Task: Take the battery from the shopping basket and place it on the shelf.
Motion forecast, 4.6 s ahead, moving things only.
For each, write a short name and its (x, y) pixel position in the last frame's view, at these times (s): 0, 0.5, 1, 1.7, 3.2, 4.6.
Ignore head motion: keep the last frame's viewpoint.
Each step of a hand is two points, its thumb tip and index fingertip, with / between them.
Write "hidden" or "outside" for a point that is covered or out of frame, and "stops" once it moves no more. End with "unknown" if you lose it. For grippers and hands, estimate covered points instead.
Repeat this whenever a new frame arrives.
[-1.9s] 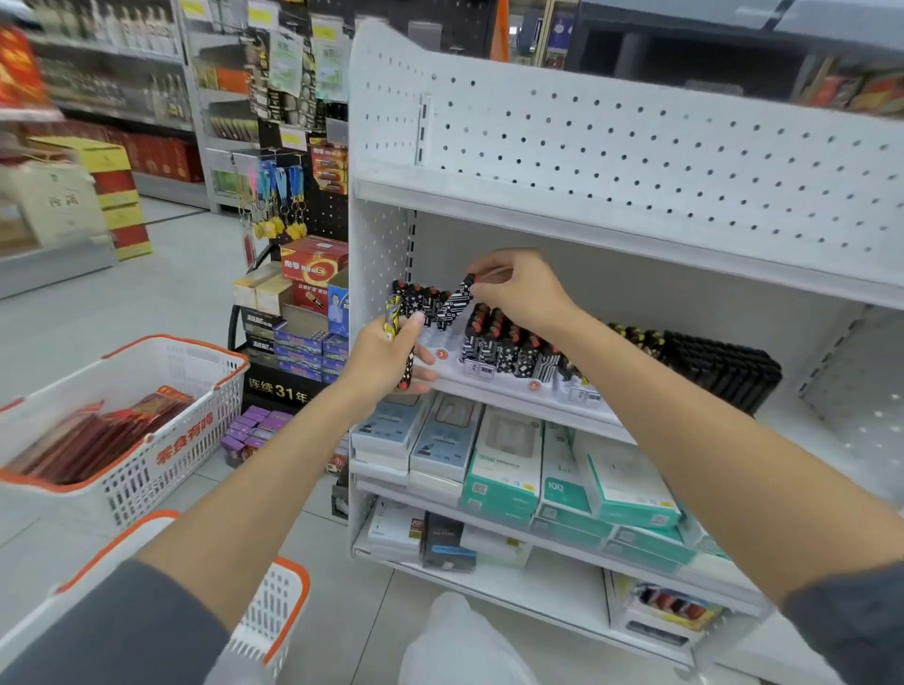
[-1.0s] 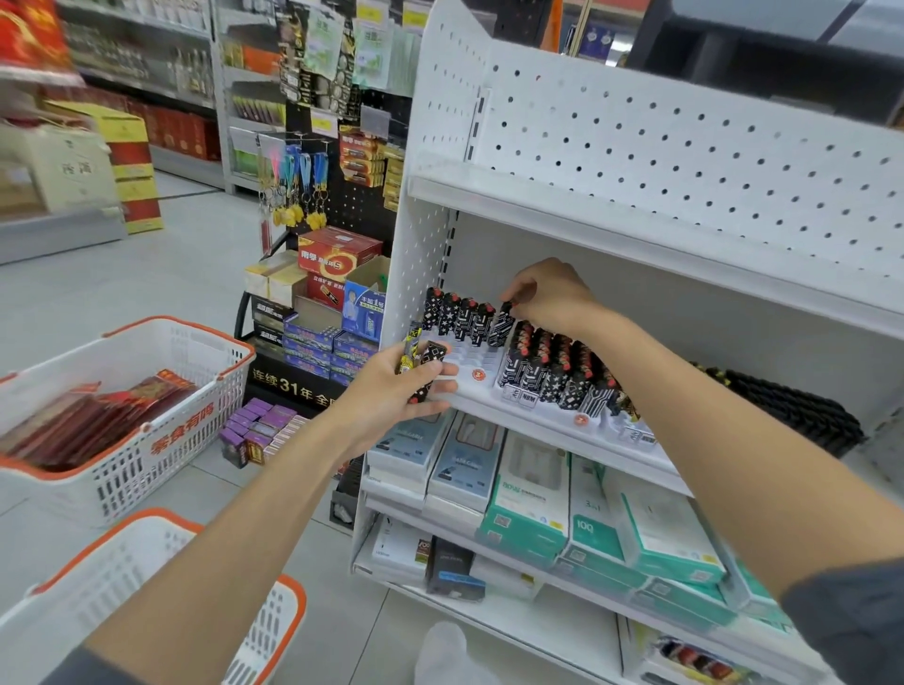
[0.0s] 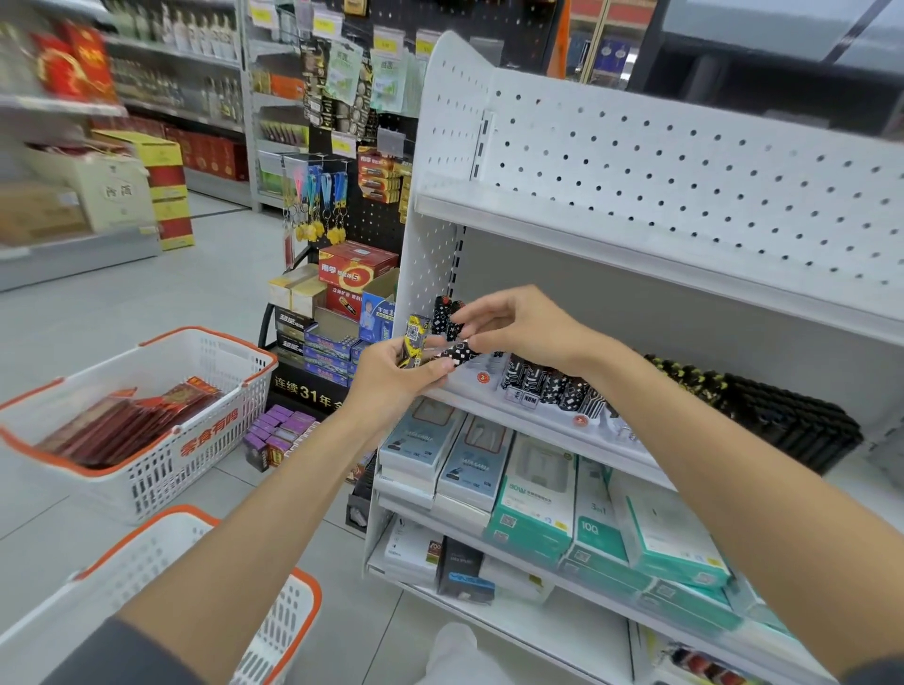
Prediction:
black polka-dot lighter: (458, 353) (483, 310) (452, 314) (436, 315) (436, 317) hidden
yellow-and-black patterned lighter: (412, 340) (406, 340) (414, 367) (411, 368) (409, 364) (707, 379)
left hand: (449, 363)/(446, 342) (428, 345)/(428, 353) (412, 377)/(409, 365) (415, 377)/(414, 361) (415, 373)/(413, 359) (627, 407)/(618, 387)
right hand: (474, 346)/(454, 322) (480, 326)/(463, 291) (452, 308)/(447, 293) (441, 311)/(446, 301) (452, 303)/(441, 303) (706, 386)/(693, 348)

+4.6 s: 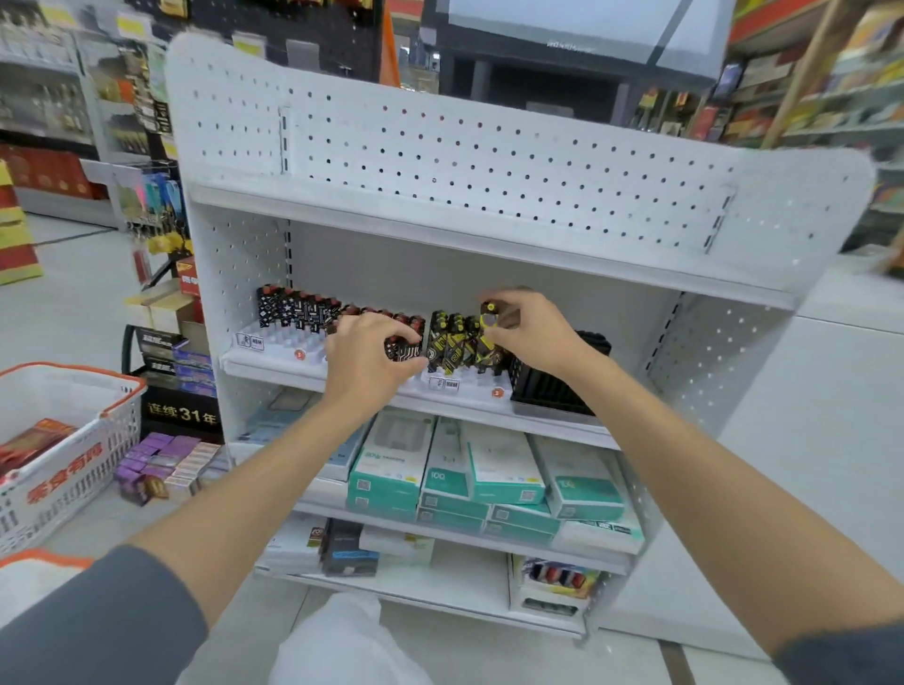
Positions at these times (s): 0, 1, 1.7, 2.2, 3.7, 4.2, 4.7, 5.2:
yellow-and-black patterned lighter: (489, 326) (473, 342) hidden hidden hidden hidden hidden hidden
left hand: (427, 359)/(418, 343) (425, 360)/(422, 341) (380, 360)/(375, 339) (100, 546)/(85, 546) outside outside outside outside
right hand: (487, 331)/(478, 302) (486, 324)/(471, 323) (481, 341)/(462, 313) (212, 506)/(211, 497) outside outside outside outside

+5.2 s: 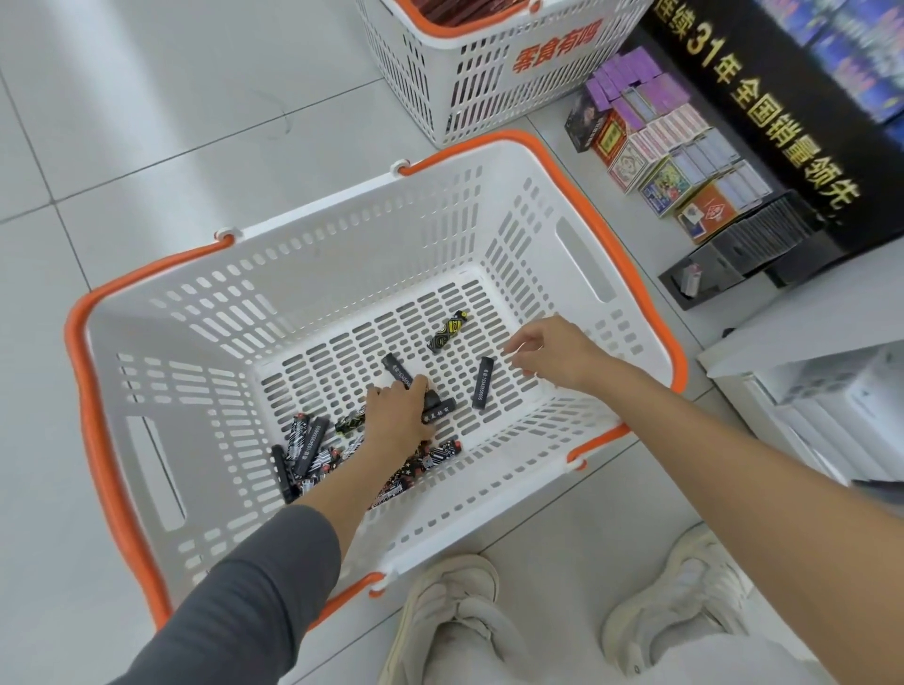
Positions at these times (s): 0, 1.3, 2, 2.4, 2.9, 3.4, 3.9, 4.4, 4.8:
left hand: (432, 427)/(420, 387) outside unknown

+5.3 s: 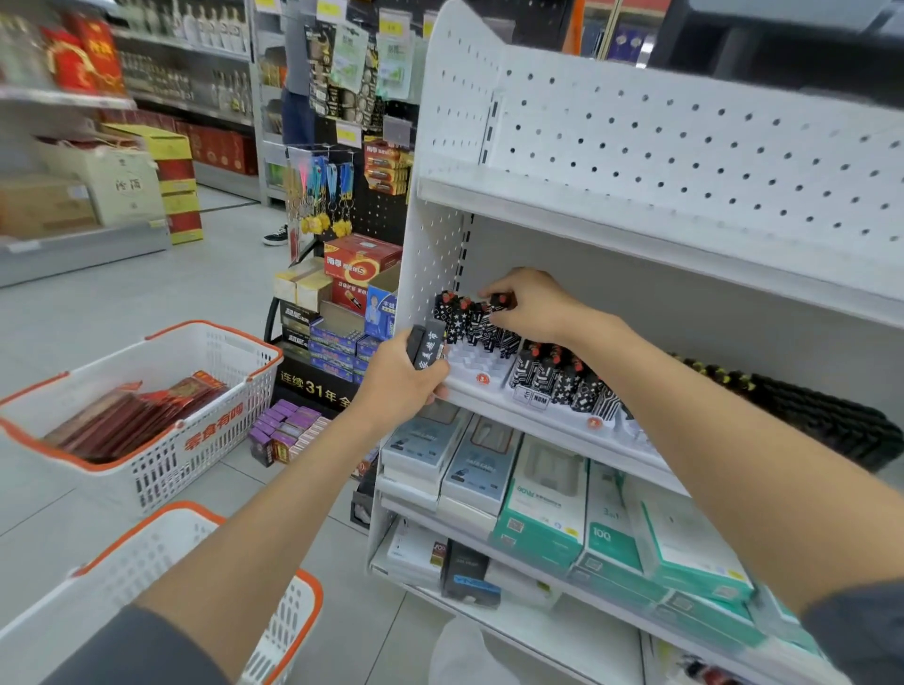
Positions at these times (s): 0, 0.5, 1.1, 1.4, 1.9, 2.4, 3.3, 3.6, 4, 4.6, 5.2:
black-and-white striped lighter: (492, 316) (477, 323) (474, 326) hidden hidden hidden hidden hidden hidden hidden hidden
dark gray lighter with white lettering: (429, 343) (430, 344) (432, 347) (455, 327) (541, 352) (639, 385) (653, 408) (661, 406) (697, 396) (842, 463) outside
yellow-and-black patterned lighter: hidden hidden (448, 348) (474, 345) (597, 349) (749, 406) (712, 404) hidden hidden hidden hidden
black-and-white striped lighter: hidden hidden hidden hidden hidden hidden hidden (633, 399) (632, 393) (697, 410) (766, 427)
dark gray lighter: (414, 342) (413, 344) (415, 347) (438, 322) (520, 345) (621, 375) (618, 383) (619, 374) (613, 371) (685, 393) (746, 410)
left hand: (438, 364)/(437, 353) (440, 361)/(439, 353) (456, 364)/(445, 361) (493, 359)/(475, 342) (576, 386)/(561, 369) (634, 394)/(647, 407) (673, 410)/(657, 389) (679, 414)/(648, 389) (674, 412)/(662, 386) (746, 404)/(719, 405) (789, 434)/(774, 437)
right hand: (490, 314)/(483, 297) (480, 313)/(481, 302) (487, 306)/(470, 296) (476, 325)/(470, 312) (623, 339)/(610, 308) (773, 392)/(750, 376) (737, 387)/(711, 362) (723, 374)/(707, 343) (730, 387)/(724, 370) (824, 479)/(830, 460) outside

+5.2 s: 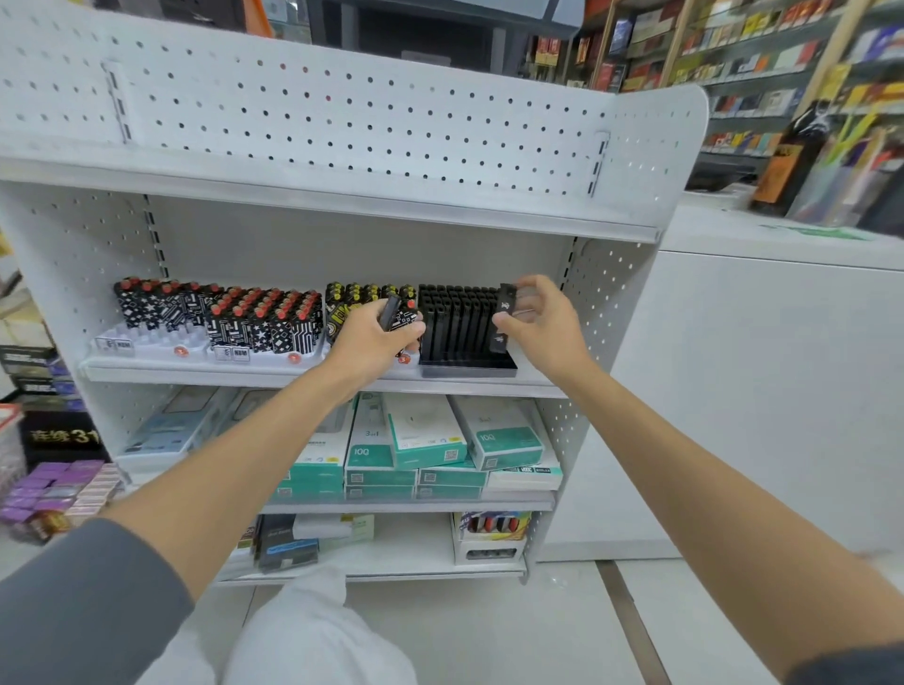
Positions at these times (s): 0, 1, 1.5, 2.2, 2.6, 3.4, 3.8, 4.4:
dark gray lighter with white lettering: (503, 318) (455, 324) hidden hidden hidden hidden hidden hidden
black-and-white striped lighter: (405, 321) (403, 327) (378, 312) (193, 290) (185, 299) hidden hidden hidden
dark gray lighter: (388, 312) (374, 317) (324, 310) (120, 322) (102, 325) (135, 313) (204, 316) (467, 315)
left hand: (419, 320)/(414, 326) (417, 336)/(400, 319) (379, 338)/(362, 314) (140, 353)/(132, 336) (104, 333)/(129, 322) (147, 332)/(137, 318) (203, 315)/(217, 307) (411, 346)/(410, 330)
right hand: (495, 314)/(510, 289) (443, 333)/(447, 304) (402, 298)/(393, 286) (204, 274)/(197, 258) (193, 288)/(187, 281) (149, 315)/(127, 293) (217, 313)/(197, 268) (467, 304)/(471, 283)

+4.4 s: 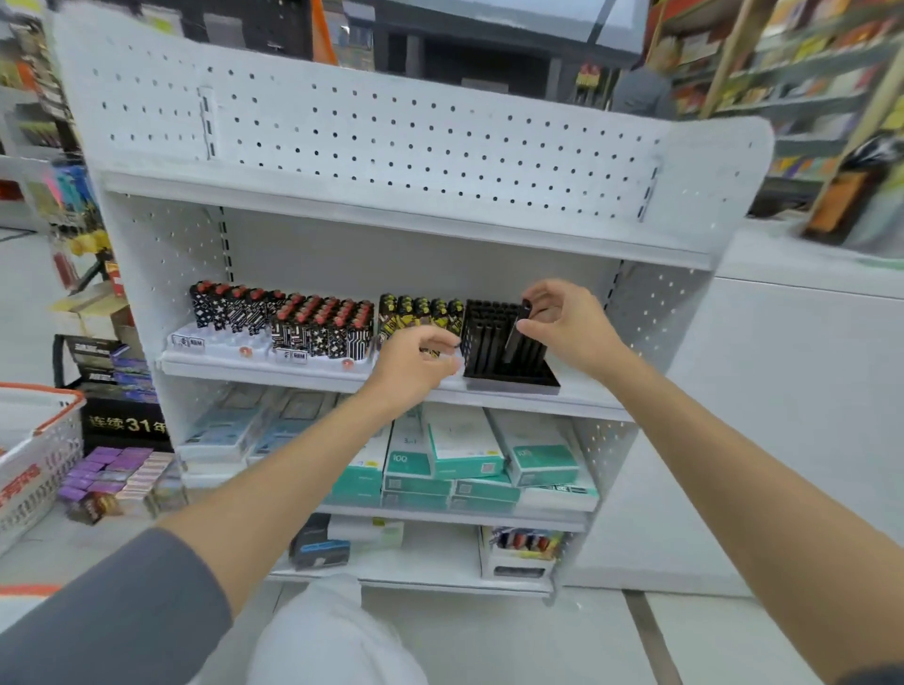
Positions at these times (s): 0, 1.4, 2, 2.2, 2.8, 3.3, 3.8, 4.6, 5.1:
left hand: (460, 359)/(461, 343) (446, 357)/(445, 352) (32, 612)/(18, 611) outside outside outside outside outside outside
right hand: (517, 321)/(521, 301) (510, 331)/(508, 300) (132, 542)/(124, 539) (11, 678)/(1, 680) outside outside outside outside outside

